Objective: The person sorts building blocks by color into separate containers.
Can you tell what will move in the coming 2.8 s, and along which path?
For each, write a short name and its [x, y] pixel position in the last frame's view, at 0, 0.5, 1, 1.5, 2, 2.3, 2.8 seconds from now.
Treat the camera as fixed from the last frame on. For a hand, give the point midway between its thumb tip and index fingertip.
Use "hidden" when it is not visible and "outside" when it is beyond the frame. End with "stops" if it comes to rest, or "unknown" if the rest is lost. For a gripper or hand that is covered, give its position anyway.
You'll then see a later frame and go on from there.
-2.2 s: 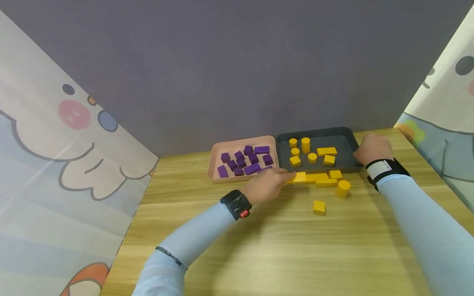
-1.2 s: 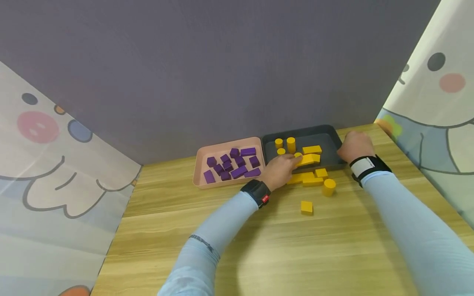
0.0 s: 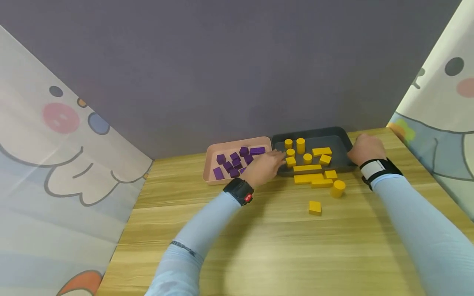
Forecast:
tall yellow cylinder block: [338, 188] [338, 188] [338, 188] [338, 188] [341, 189] [337, 157] [320, 138]
left hand: [287, 160] [285, 177] [285, 176] [285, 175] [285, 175] [286, 177] [287, 179]
right hand: [361, 154] [363, 155] [360, 153] [330, 185] [336, 192] [330, 161] [319, 139]

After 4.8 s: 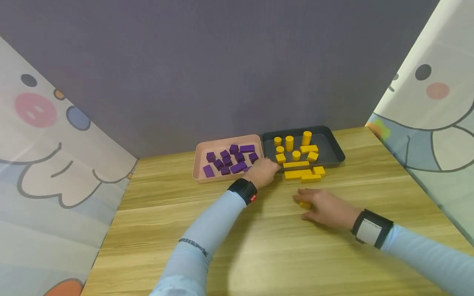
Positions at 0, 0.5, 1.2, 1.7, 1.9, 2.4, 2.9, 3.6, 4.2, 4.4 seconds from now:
yellow cube block: [305, 204] [307, 206] [328, 151] [328, 153] [328, 153] [329, 155] [329, 155] [329, 155] [329, 155] hidden
right hand: [300, 211] [304, 212] [326, 154] [327, 156] [328, 157] [325, 154] [305, 179] [305, 183] [305, 187] [309, 163]

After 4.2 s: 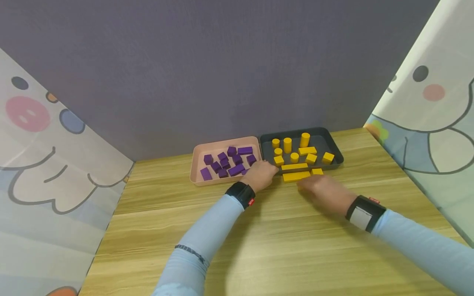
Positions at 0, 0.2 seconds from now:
right hand: [304, 189] [308, 166]

